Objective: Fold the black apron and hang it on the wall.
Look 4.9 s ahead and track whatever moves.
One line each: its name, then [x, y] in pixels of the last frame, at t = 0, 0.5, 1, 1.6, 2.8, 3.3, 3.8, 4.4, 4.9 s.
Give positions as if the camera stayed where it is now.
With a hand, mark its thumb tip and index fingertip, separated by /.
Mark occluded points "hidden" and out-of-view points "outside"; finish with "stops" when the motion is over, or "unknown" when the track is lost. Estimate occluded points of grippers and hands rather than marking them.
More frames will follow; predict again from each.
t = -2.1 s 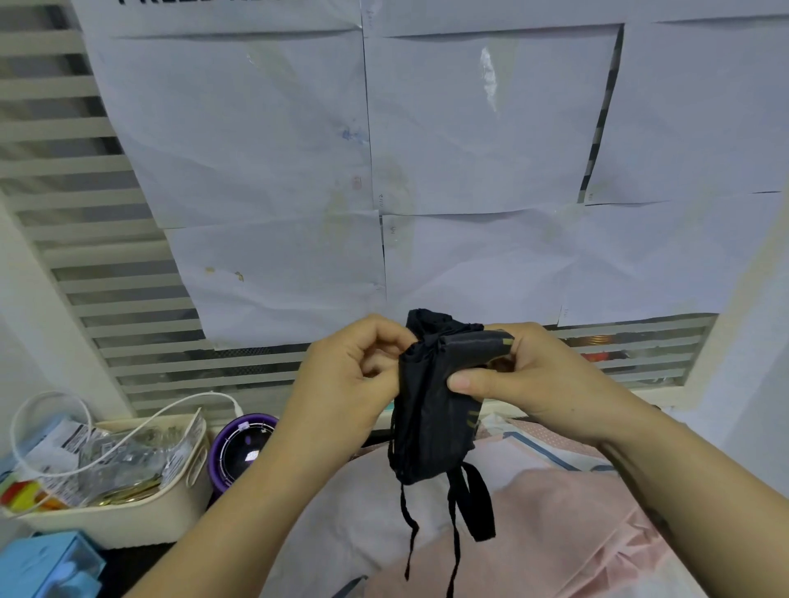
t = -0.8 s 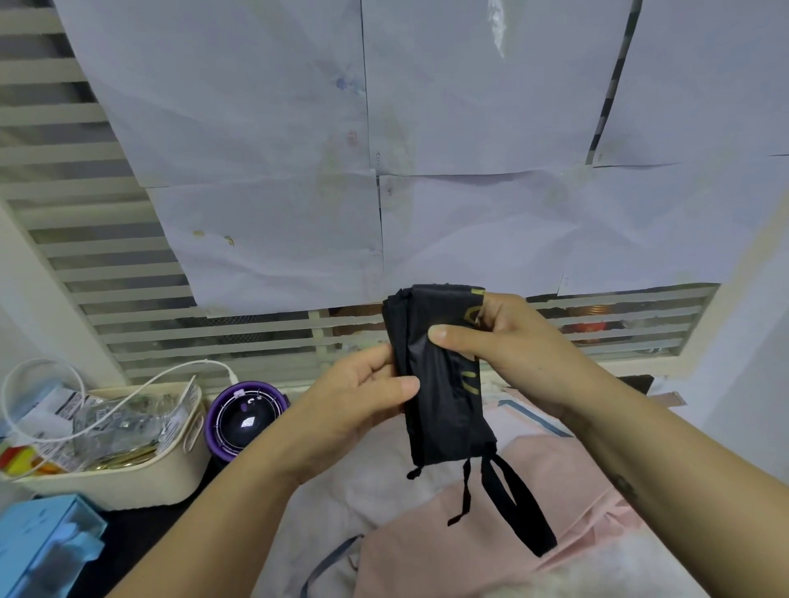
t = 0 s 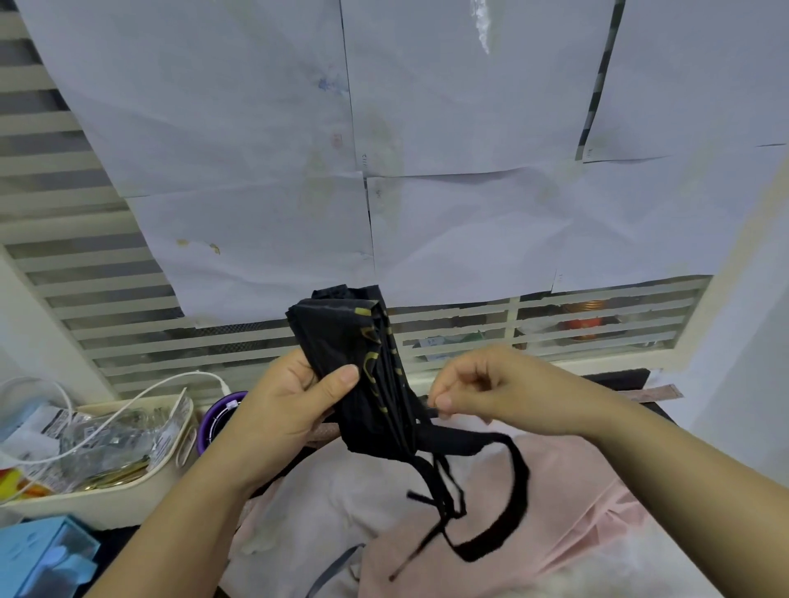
black apron with gold lettering: [364, 376] [364, 373] [393, 387] [394, 406] [438, 553] [439, 584] [437, 580] stops
left hand: [363, 372]/[375, 348] [362, 366]/[376, 344] [403, 364]/[413, 358] [393, 390]/[409, 382] [399, 555]/[387, 593] [439, 557]/[452, 530] [447, 531]/[469, 549] [432, 527]/[455, 550] [433, 523]/[454, 561]
right hand: [430, 404]/[428, 408] [420, 402]/[435, 406] [386, 375]/[372, 384] [426, 395]/[450, 401] [438, 564]/[436, 561] [469, 576]/[479, 574] [420, 476]/[406, 490] [491, 492]/[491, 504] outside

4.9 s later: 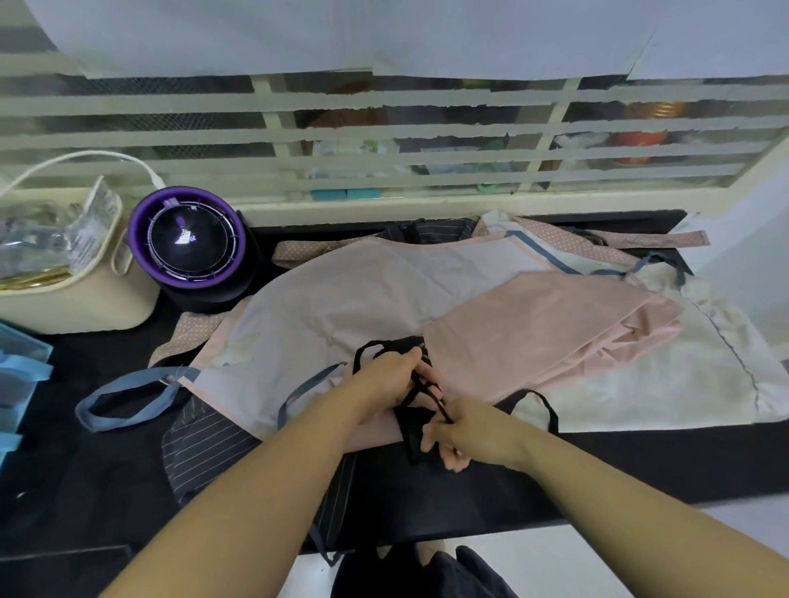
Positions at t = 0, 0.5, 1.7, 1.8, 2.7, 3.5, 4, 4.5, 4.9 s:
black apron with gold lettering: [417, 397] [421, 386] [427, 389] [428, 388] stops
left hand: [420, 349]/[439, 384] [445, 403]/[435, 397] [411, 342]/[421, 377] [415, 344]/[435, 368] [452, 373]/[447, 383] [425, 353]/[445, 366] [421, 384]/[441, 349] [424, 376]/[440, 359] [434, 375]/[437, 366]
right hand: [421, 430]/[425, 452] [445, 358]/[433, 369] [455, 383]/[479, 389] [450, 375]/[470, 383] [439, 336]/[443, 346] [453, 398]/[451, 403] [437, 362]/[441, 354] [440, 352]/[446, 367] [430, 373]/[448, 377]

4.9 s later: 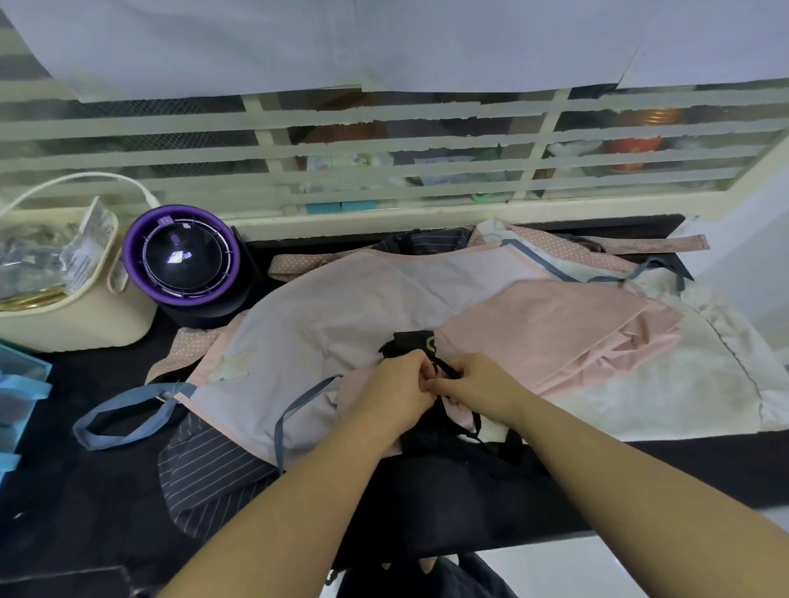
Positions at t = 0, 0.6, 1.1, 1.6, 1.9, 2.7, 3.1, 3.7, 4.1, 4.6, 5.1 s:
black apron with gold lettering: [428, 397] [418, 394] [417, 393] [419, 393] [417, 392] [398, 370] [404, 306] outside hidden hidden hidden
left hand: [430, 388]/[433, 379] [404, 382]/[404, 382] [381, 385]/[387, 385] [377, 387]/[381, 389] [374, 378]/[378, 376] [426, 432]/[422, 413] [403, 260]/[413, 244] unknown
right hand: [426, 386]/[443, 390] [435, 397]/[447, 400] [458, 386]/[479, 393] [462, 386]/[480, 395] [500, 329]/[488, 331] [564, 351]/[594, 363] outside unknown

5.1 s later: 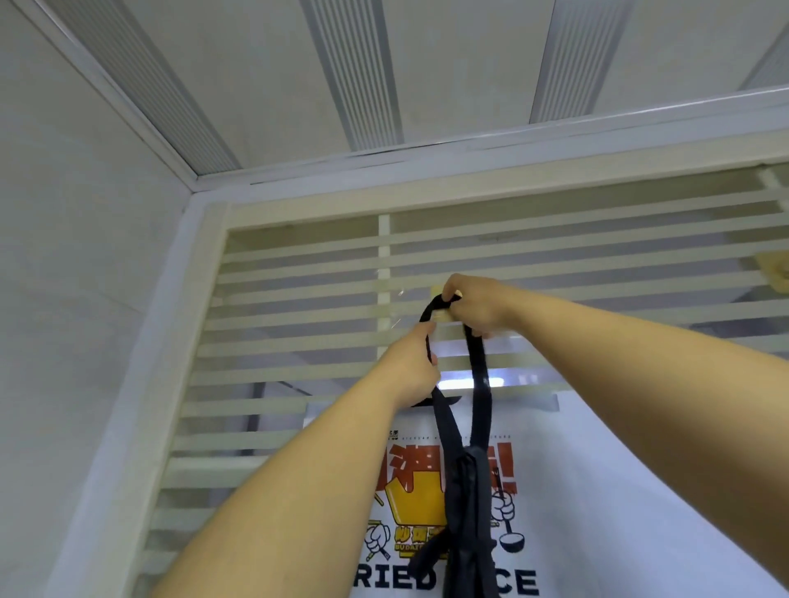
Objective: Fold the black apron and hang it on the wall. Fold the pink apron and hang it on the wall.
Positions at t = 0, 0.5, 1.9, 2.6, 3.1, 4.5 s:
black apron with gold lettering: [470, 524] outside hidden outside stops
left hand: [428, 367]/[431, 315] [454, 494]/[467, 447] unknown
right hand: [452, 303]/[444, 300] [464, 435]/[446, 428] unknown

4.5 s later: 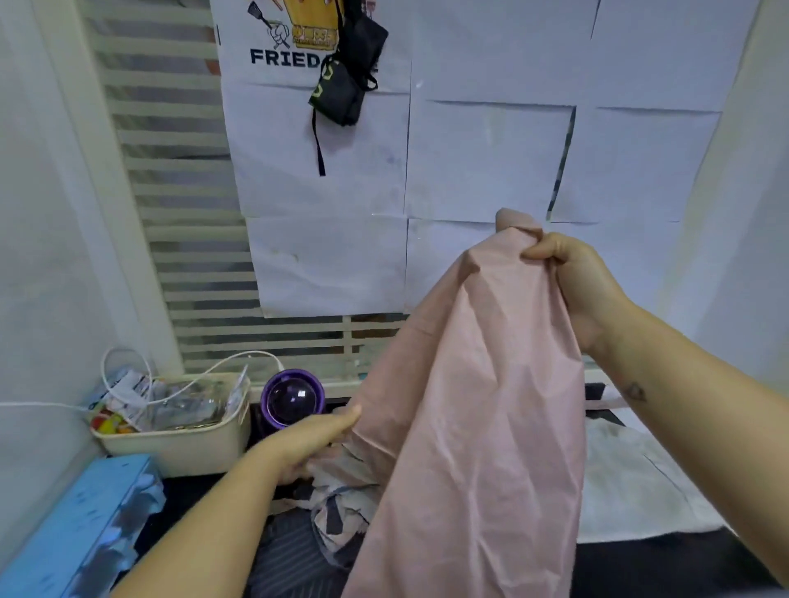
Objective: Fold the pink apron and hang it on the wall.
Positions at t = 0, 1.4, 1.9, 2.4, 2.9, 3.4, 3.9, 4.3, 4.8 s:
pink apron with blue straps: [475, 425] [423, 426] [394, 347] [391, 376] [368, 387] [379, 385] [374, 378] [410, 371] [397, 388]
left hand: [366, 405]/[361, 421] [236, 286]/[236, 288] [194, 164]/[200, 166] [144, 215]/[155, 210] [132, 254]/[143, 246] [193, 232]/[203, 265] [262, 242]/[262, 244] [254, 222]/[246, 165] [220, 234]/[245, 227]
right hand: [517, 258]/[498, 248] [612, 287]/[598, 282] [619, 227]/[627, 228] [575, 274]/[576, 288] [512, 283]/[527, 290] [574, 287]/[558, 286] [565, 279]/[571, 299] [609, 268]/[588, 266] [579, 275]/[579, 289]

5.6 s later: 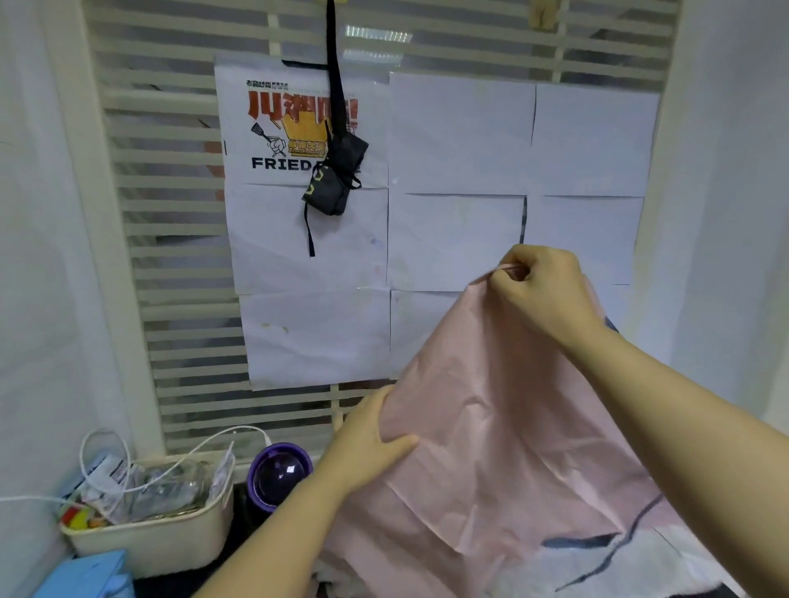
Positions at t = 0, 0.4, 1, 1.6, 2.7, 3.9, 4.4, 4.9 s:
pink apron with blue straps: [493, 444] [494, 438] [440, 411] [470, 567] outside [468, 550] [460, 576] outside
left hand: [422, 433]/[405, 385] [382, 348]/[363, 372] [322, 318]/[344, 298] outside outside [385, 447]/[387, 453] [402, 495]/[400, 463] outside
right hand: [508, 272]/[503, 284] [573, 280]/[582, 295] [592, 330]/[570, 329] outside outside [501, 445]/[495, 441] [493, 480]/[488, 466] outside

